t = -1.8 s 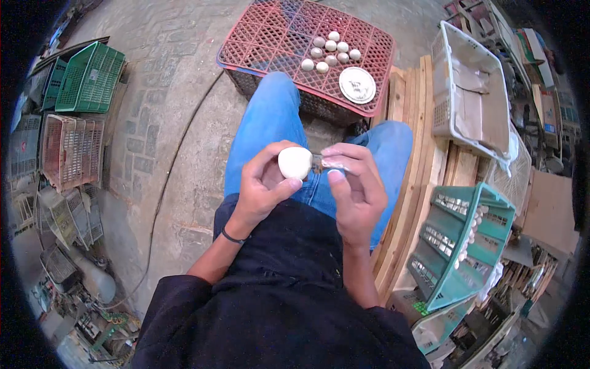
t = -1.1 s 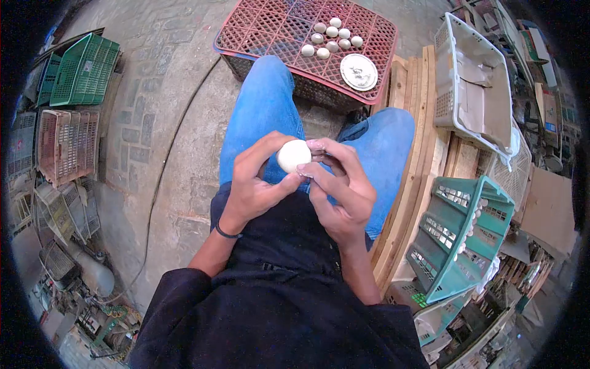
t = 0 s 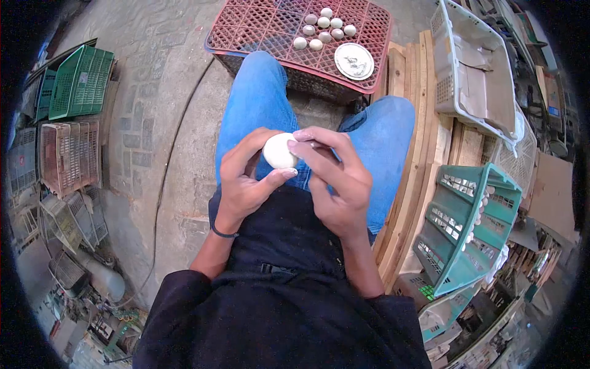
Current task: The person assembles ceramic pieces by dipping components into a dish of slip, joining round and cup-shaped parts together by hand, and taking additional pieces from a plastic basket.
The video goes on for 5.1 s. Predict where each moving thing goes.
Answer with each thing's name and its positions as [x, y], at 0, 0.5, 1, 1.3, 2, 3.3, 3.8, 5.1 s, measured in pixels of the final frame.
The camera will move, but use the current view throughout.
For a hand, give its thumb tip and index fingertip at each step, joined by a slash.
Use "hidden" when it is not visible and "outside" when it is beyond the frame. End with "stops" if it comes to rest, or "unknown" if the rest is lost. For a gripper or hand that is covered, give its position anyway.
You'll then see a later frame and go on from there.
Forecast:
white dome-shaped ceramic piece: [280, 151] [282, 155] [283, 155] [282, 153] [293, 161] [294, 156] [291, 155] [280, 130]
left hand: [295, 172]/[284, 137] [295, 178]/[285, 141] [295, 174]/[284, 135] [294, 169]/[284, 136] [300, 182]/[297, 145] [279, 168]/[285, 129] [275, 159]/[280, 134] [259, 120]/[285, 118]
right hand: [313, 170]/[293, 146] [318, 173]/[291, 157] [325, 176]/[304, 151] [319, 172]/[299, 148] [317, 152]/[334, 112] [335, 148]/[341, 122] [312, 166]/[317, 142] [326, 135]/[328, 134]

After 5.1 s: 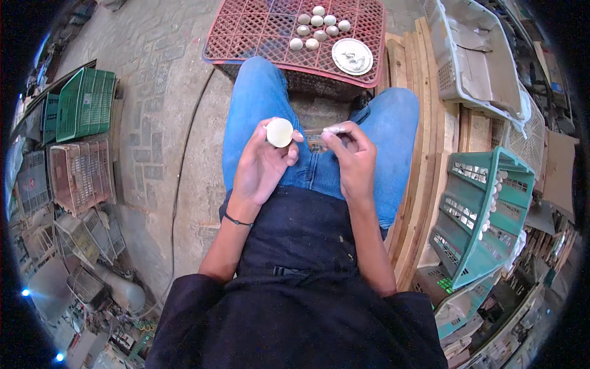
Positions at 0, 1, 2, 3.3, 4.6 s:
white dome-shaped ceramic piece: [279, 133] [280, 130] [288, 33] stops
left hand: [257, 125]/[283, 121] [263, 124]/[282, 116] [289, 35]/[284, 25] [277, 68]/[266, 53] [279, 64]/[269, 51]
right hand: [326, 134]/[329, 132] [361, 110]/[361, 112] [391, 62]/[393, 65] [398, 63]/[398, 66] [426, 74]/[424, 72]

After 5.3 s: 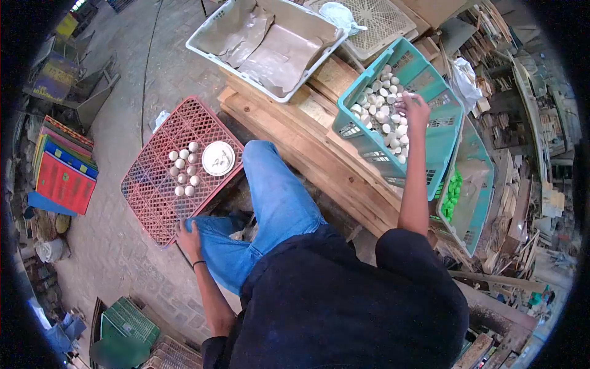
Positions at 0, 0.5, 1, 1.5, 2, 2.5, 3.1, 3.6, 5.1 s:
white dome-shaped ceramic piece: hidden hidden [390, 97] [213, 240] [174, 260] [167, 269] [189, 276] [195, 261] [173, 267]
left hand: [193, 222]/[183, 219] [194, 222]/[183, 219] [196, 224]/[186, 222] [220, 247]/[206, 232] [175, 271]/[166, 252] [167, 279]/[156, 260] [184, 271]/[185, 267] [179, 260]/[188, 248] [162, 276]/[164, 256]
right hand: [406, 94]/[404, 96] [364, 120]/[367, 115] [398, 97]/[398, 92] [220, 236]/[217, 228] [197, 221]/[200, 227] [197, 245]/[194, 242] [199, 265]/[194, 261] [199, 258]/[194, 255] [186, 256]/[179, 252]

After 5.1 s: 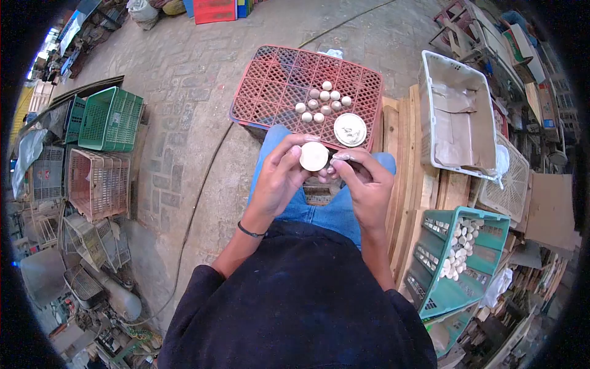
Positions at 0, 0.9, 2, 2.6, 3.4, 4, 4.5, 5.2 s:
white dome-shaped ceramic piece: [313, 156] [319, 162] [317, 168] [317, 171] [302, 146] [298, 148] [295, 147] [298, 151]
left hand: [296, 147]/[316, 140] [307, 155]/[321, 146] [307, 159]/[322, 156] [307, 158]/[323, 156] [306, 164]/[300, 132] [305, 164]/[298, 133] [301, 162]/[295, 132] [304, 165]/[295, 137]
right hand: [337, 166]/[336, 157] [330, 170]/[334, 159] [330, 165]/[331, 162] [330, 161]/[331, 162] [375, 180]/[372, 183] [378, 178]/[377, 180] [374, 177]/[372, 183] [370, 178]/[371, 181]

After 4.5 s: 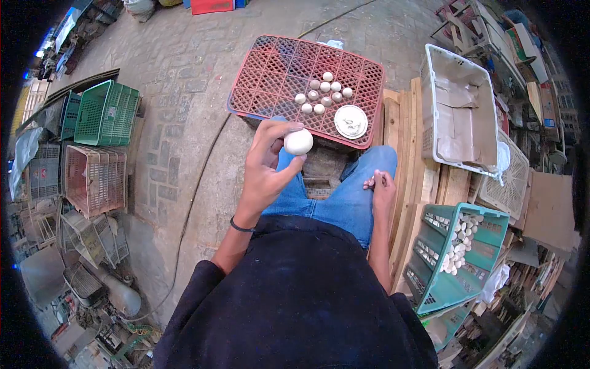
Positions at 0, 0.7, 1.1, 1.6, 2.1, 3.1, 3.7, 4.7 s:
white dome-shaped ceramic piece: [298, 141] [301, 145] [295, 149] [293, 146] [285, 149] [270, 140] [287, 151] [295, 190]
left hand: [304, 157]/[298, 126] [307, 160]/[299, 131] [309, 161]/[300, 131] [307, 160]/[297, 129] [299, 160]/[289, 134] [282, 147]/[273, 128] [300, 164]/[294, 138] [306, 216]/[313, 176]
right hand: [376, 171]/[373, 177] [372, 172]/[373, 175] [375, 172]/[375, 174] [378, 172]/[373, 176] [372, 163]/[369, 169] [354, 121]/[353, 120] [342, 117]/[338, 113] [334, 198]/[316, 185]

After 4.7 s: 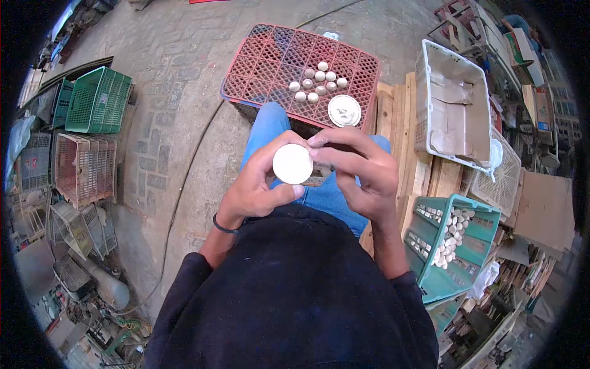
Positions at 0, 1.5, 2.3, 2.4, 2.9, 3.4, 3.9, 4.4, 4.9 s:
white dome-shaped ceramic piece: [292, 163] [295, 170] [296, 175] [295, 174] [292, 167] [284, 153] [291, 140] [300, 137] [295, 137]
left hand: [303, 190]/[310, 151] [305, 197]/[313, 157] [306, 202]/[313, 160] [306, 202]/[314, 162] [304, 191]/[307, 153] [299, 175]/[295, 136] [287, 153]/[300, 118] [302, 155]/[300, 110] [300, 158]/[293, 115]
right hand: [332, 174]/[315, 157] [338, 164]/[308, 156] [343, 165]/[320, 163] [340, 165]/[314, 162] [336, 165]/[312, 161] [340, 167]/[320, 165] [345, 156]/[341, 138] [340, 148]/[341, 138] [333, 151]/[335, 145]

